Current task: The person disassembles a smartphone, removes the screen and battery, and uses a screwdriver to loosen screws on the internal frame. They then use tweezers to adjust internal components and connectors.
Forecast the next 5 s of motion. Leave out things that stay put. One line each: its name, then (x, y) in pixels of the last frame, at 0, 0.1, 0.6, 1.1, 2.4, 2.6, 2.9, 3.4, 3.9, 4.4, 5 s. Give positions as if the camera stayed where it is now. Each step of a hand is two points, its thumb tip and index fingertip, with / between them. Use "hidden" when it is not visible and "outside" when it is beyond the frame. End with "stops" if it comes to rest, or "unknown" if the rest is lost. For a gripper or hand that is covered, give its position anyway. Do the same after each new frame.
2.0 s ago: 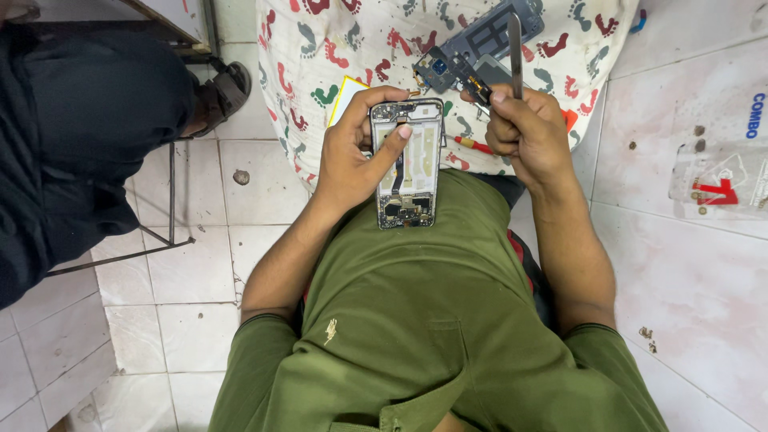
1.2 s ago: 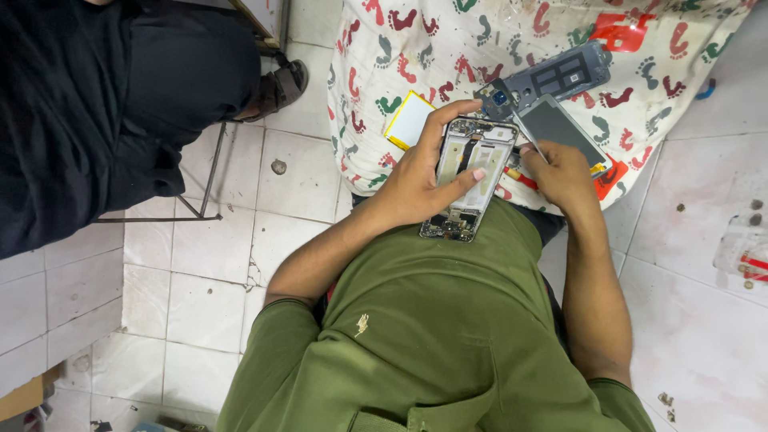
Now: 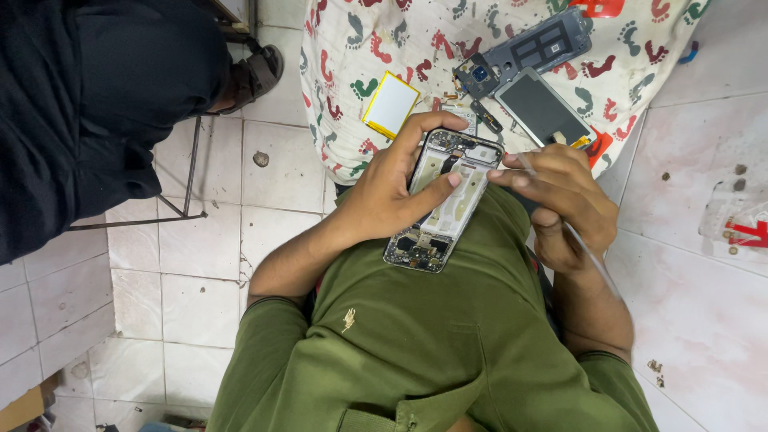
opened smartphone frame with circuit board: (442, 200) (443, 201) (454, 203) (461, 210) (430, 150) (429, 154) (423, 146) (382, 118) (483, 178) (441, 173) (435, 202)
flat metal scalpel-like tool: (574, 230) (562, 209) (534, 198) (537, 215) (471, 210) (455, 204) (465, 204) (489, 182) (596, 143) (574, 198) (526, 236)
left hand: (457, 178)/(460, 119) (450, 186)/(464, 116) (457, 225)/(460, 127) (463, 232)/(463, 146) (389, 112)/(449, 89) (400, 124)/(439, 98) (384, 105)/(446, 108) (324, 104)/(378, 55) (444, 126)/(488, 131) (429, 140)/(424, 125) (417, 180)/(412, 161)
right hand: (535, 219)/(522, 182) (530, 223)/(524, 194) (472, 189)/(502, 190) (477, 196)/(508, 211) (434, 197)/(455, 207) (428, 200)/(445, 206) (431, 195)/(450, 202) (446, 174)/(472, 173) (544, 121)/(579, 132) (554, 181)/(533, 140) (490, 207)/(492, 189)

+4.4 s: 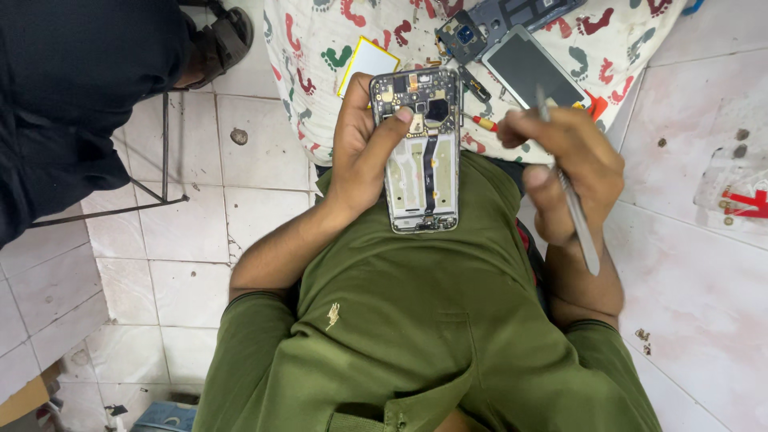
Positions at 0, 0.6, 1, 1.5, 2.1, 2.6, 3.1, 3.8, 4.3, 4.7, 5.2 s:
opened smartphone frame with circuit board: (420, 151) (415, 185) (418, 189) (420, 187) (420, 193) (417, 195) (422, 195) (420, 204) (407, 195) (413, 201) (413, 194)
flat metal scalpel-like tool: (566, 182) (514, 222) (506, 221) (477, 214) (518, 216) (516, 221) (483, 225) (522, 220) (467, 250) (460, 245) (456, 246)
left hand: (405, 114)/(399, 97) (393, 161)/(386, 140) (402, 168)/(389, 145) (414, 180)/(394, 161) (404, 185)/(384, 160) (392, 185)/(389, 140) (402, 200)/(417, 128) (377, 204)/(434, 137) (343, 117)/(428, 112) (351, 102)/(431, 113) (353, 111)/(428, 110)
right hand: (543, 166)/(521, 113) (474, 190)/(476, 169) (467, 188)/(479, 167) (458, 188)/(468, 183) (476, 191)/(481, 177) (474, 196)/(483, 180) (457, 185)/(467, 178) (476, 192)/(483, 179) (429, 228)/(424, 216) (419, 220)/(415, 206) (421, 225)/(411, 203)

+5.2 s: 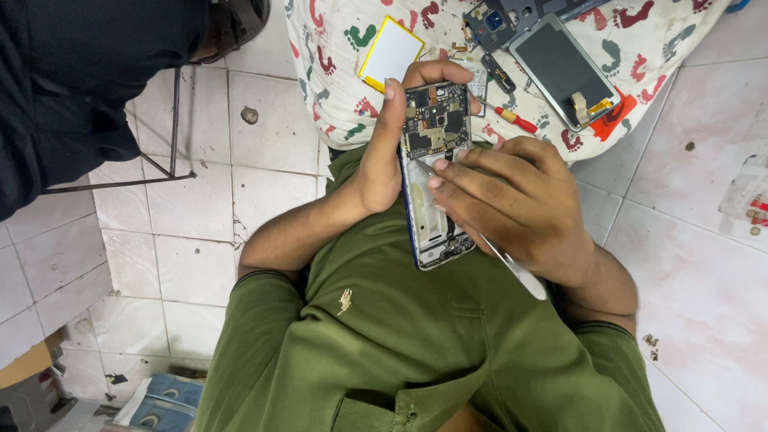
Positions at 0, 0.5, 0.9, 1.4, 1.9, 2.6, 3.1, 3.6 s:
opened smartphone frame with circuit board: (437, 175) (443, 178) (444, 179) (439, 180) (441, 171) (437, 164) (441, 162) (442, 156)
flat metal scalpel-like tool: (481, 232) (475, 239) (482, 238) (505, 229) (472, 243) (473, 240) (475, 239) (459, 241)
left hand: (380, 81)/(459, 85) (379, 96)/(456, 84) (379, 97)/(459, 82) (391, 107)/(469, 92) (375, 106)/(446, 80) (353, 133)/(444, 71) (361, 139)/(443, 66) (435, 119)/(468, 70)

